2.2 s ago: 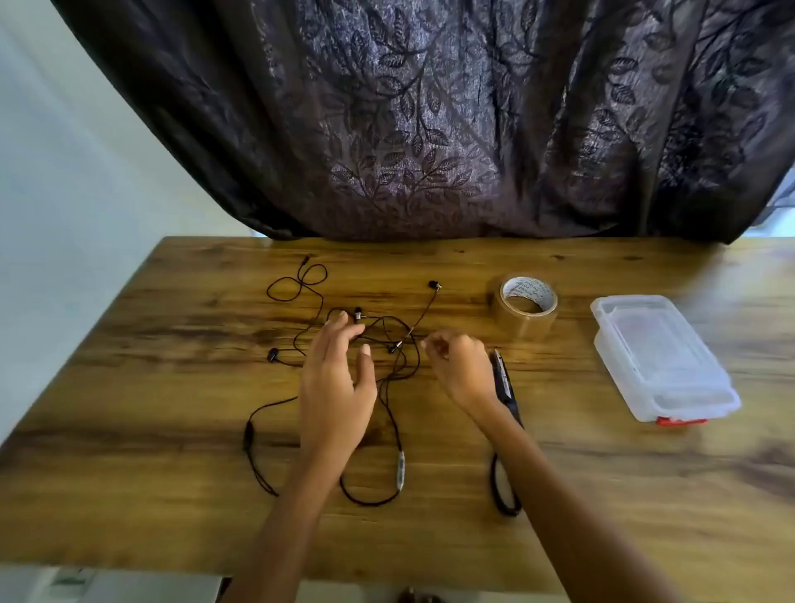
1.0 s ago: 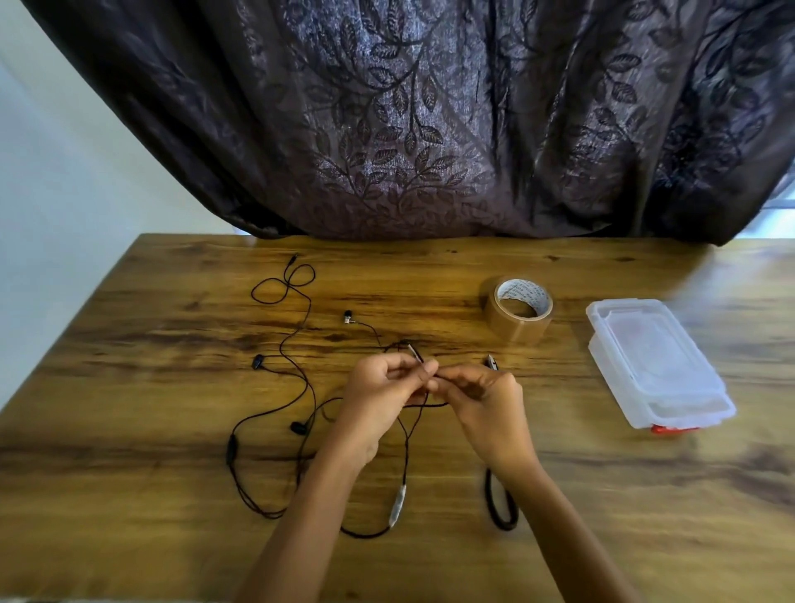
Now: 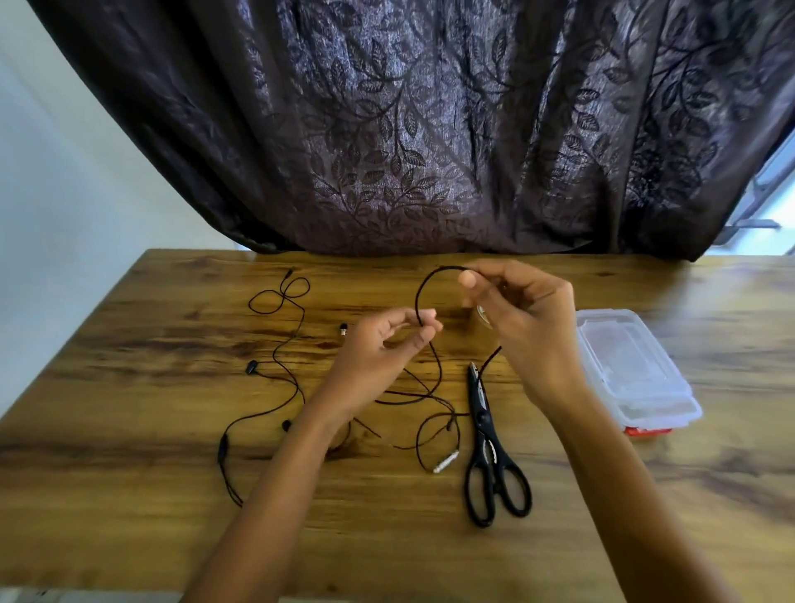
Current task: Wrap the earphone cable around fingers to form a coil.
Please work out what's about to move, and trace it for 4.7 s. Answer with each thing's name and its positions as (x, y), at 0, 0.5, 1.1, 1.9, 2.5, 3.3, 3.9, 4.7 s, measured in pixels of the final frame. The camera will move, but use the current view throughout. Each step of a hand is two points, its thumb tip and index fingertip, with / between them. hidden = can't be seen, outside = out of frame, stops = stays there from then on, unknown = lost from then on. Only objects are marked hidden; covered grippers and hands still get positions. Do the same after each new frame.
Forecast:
black earphones with silver remote: (432, 354) (429, 347) (395, 363) (387, 374) (376, 340) (391, 308) (384, 256) (366, 266)
left hand: (435, 328)/(442, 318) (374, 346)/(389, 347) (382, 308)/(394, 322) (368, 313)/(384, 320) (375, 292)/(391, 269) (404, 285)/(420, 253) (369, 225)/(414, 206) (368, 234)/(390, 206)
right hand: (459, 277)/(455, 266) (562, 225)/(555, 224) (412, 294)/(404, 295) (385, 318)/(371, 294) (406, 307)/(395, 298) (408, 257)/(402, 264) (428, 233)/(411, 222) (406, 293)/(393, 291)

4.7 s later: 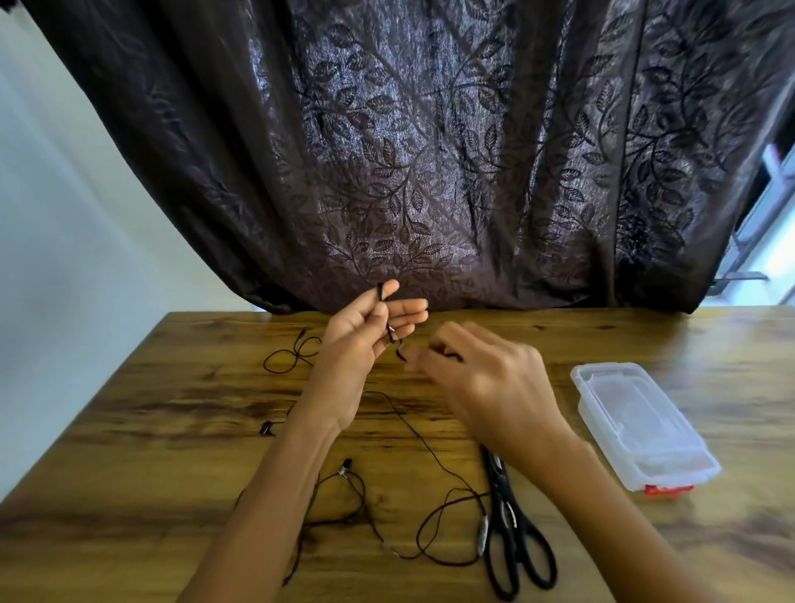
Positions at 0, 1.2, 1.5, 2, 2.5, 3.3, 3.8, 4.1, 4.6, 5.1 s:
black earphones with silver remote: (393, 338) (388, 322) (389, 332) (412, 331) (398, 314) (384, 309) (401, 311) (395, 310) (358, 298) (390, 318)
left hand: (385, 302)/(404, 277) (369, 283)/(397, 265) (370, 299)/(396, 283) (409, 290)/(458, 308) (388, 278)/(428, 283) (357, 270)/(398, 267) (377, 264)/(441, 290) (348, 267)/(426, 288) (309, 268)/(377, 261) (378, 290)/(411, 282)
right hand: (422, 356)/(410, 354) (412, 379)/(404, 357) (429, 371)/(424, 369) (427, 275)/(426, 269) (446, 294)/(438, 301) (416, 323)/(422, 324) (426, 266)/(420, 263) (430, 276)/(422, 281) (414, 369)/(402, 346) (441, 325)/(411, 315)

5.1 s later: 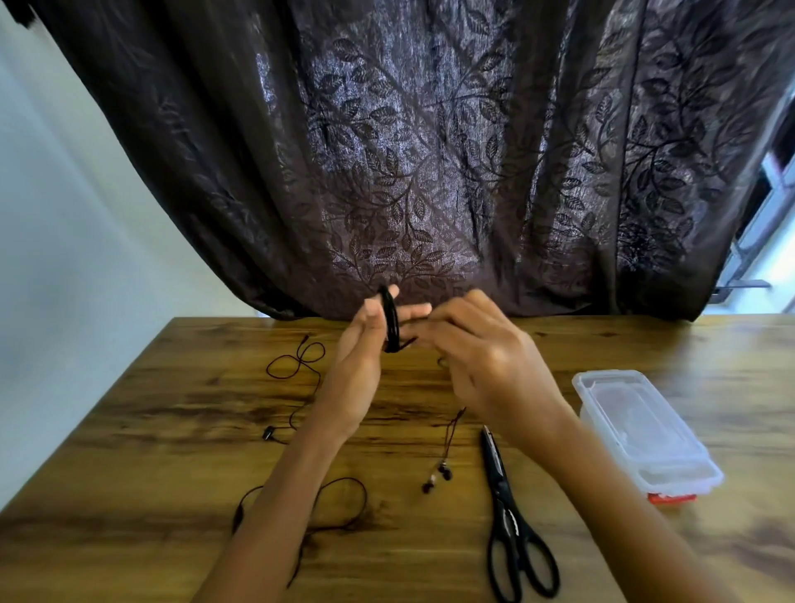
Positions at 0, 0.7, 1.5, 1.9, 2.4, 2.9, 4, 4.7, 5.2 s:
black earphones with silver remote: (391, 323) (408, 310) (373, 301) (402, 311) (426, 330) (447, 342) (378, 301) (423, 345) (421, 358)
left hand: (380, 296)/(412, 288) (394, 286)/(432, 297) (358, 275)/(391, 260) (392, 286)/(417, 272) (411, 296)/(451, 316) (444, 305)/(478, 334) (357, 277)/(395, 264) (411, 312)/(466, 349) (407, 324)/(435, 350)
right hand: (442, 331)/(412, 321) (439, 285)/(428, 274) (451, 406)/(416, 362) (452, 355)/(420, 350) (438, 317)/(419, 314) (445, 306)/(445, 300) (418, 399)/(417, 381) (421, 319)/(402, 309) (435, 339)/(415, 311)

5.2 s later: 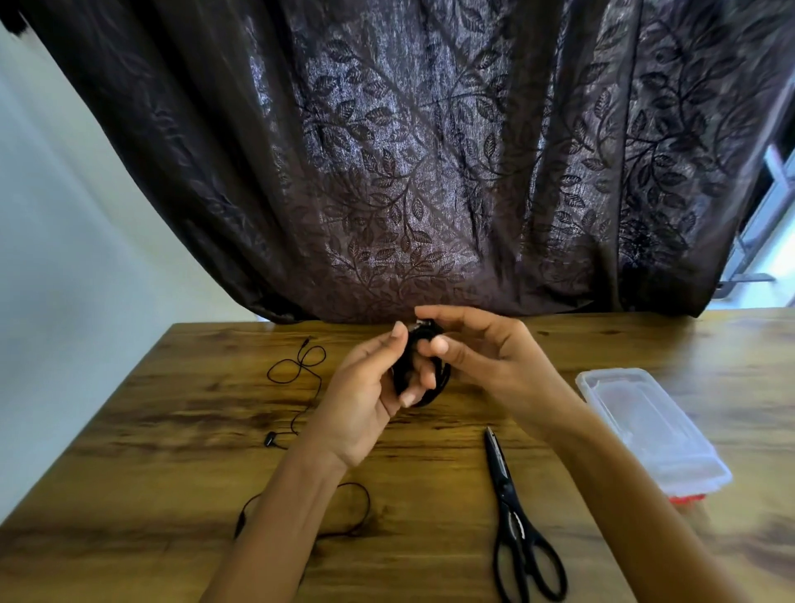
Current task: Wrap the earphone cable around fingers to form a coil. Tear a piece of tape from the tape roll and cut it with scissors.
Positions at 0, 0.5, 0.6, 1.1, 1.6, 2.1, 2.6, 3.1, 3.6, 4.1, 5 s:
black earphones with silver remote: (421, 363) (424, 422) (425, 438) (437, 488) stops
brown tape roll: (513, 382) (513, 382) (513, 382) (513, 382) (513, 382) (513, 382) (513, 382) (511, 380) (503, 380) (464, 396) (456, 403)
left hand: (407, 327)/(435, 354) (413, 390)/(428, 406) (411, 408)/(422, 421) (425, 475)/(420, 472) (427, 476)/(414, 465) (429, 467)/(414, 453) (424, 454)/(415, 447) (424, 415)/(420, 409) (430, 408)/(434, 408) (456, 390)/(464, 371) (460, 413)/(471, 384)
right hand: (436, 342)/(414, 314) (428, 412)/(424, 381) (428, 428)/(426, 402) (438, 478)/(443, 460) (445, 474)/(446, 450) (447, 454)/(443, 451) (450, 442)/(446, 440) (501, 393)/(507, 375) (513, 393)/(512, 376) (475, 413)/(473, 388) (462, 398)/(457, 388)

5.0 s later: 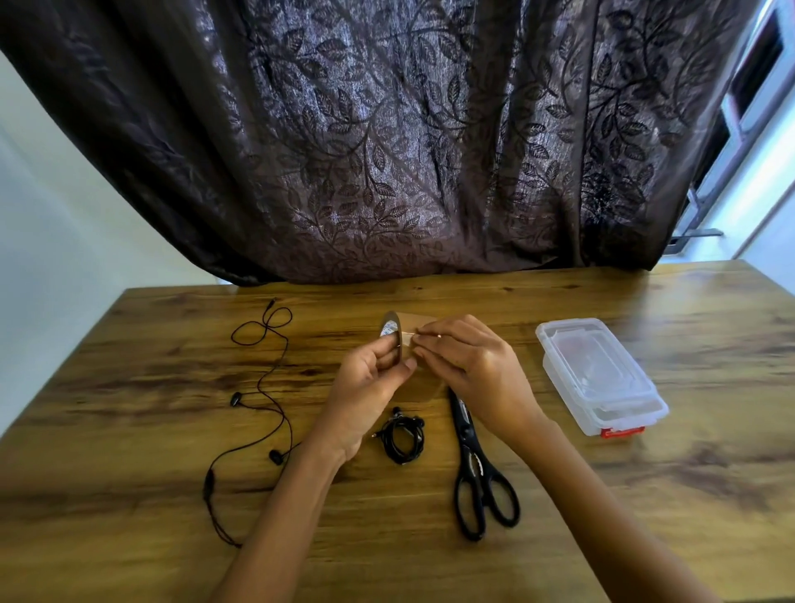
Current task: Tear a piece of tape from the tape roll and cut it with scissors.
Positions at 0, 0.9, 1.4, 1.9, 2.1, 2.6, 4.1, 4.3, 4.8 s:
brown tape roll: (411, 348) (404, 354) (400, 350) (405, 359) (403, 360) (401, 358) (411, 355) (418, 368) (412, 374)
left hand: (419, 360)/(430, 332) (417, 360)/(427, 334) (418, 363)/(430, 334) (420, 375)/(429, 346) (418, 374)/(427, 346) (422, 375)/(432, 346) (419, 374)/(407, 334) (413, 380)/(405, 342) (408, 379)/(404, 328)
right hand: (421, 346)/(417, 338) (421, 346)/(414, 338) (415, 340)/(415, 343) (423, 358)/(416, 341) (419, 361)/(412, 348) (426, 345)/(421, 348) (446, 325)/(436, 334) (440, 327)/(431, 334) (421, 335)/(413, 316)

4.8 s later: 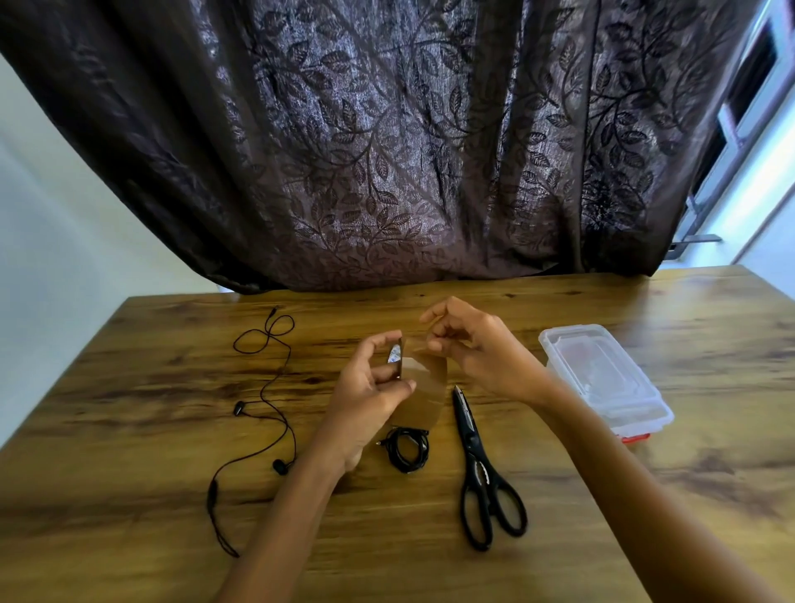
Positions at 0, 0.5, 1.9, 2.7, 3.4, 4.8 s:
brown tape roll: (419, 383) (413, 389) (408, 395) (416, 407) (401, 394) (366, 356)
black scissors: (479, 468) (479, 468) (479, 468) (481, 468) (509, 387) (463, 331)
left hand: (415, 388)/(410, 337) (410, 382)/(411, 336) (394, 327)/(406, 333) (396, 342)/(408, 349) (384, 329)/(396, 328) (355, 287)/(375, 291)
right hand: (426, 344)/(418, 324) (423, 367)/(430, 325) (446, 327)/(445, 308) (470, 497)/(489, 476) (520, 442)/(513, 400) (487, 381)/(469, 318)

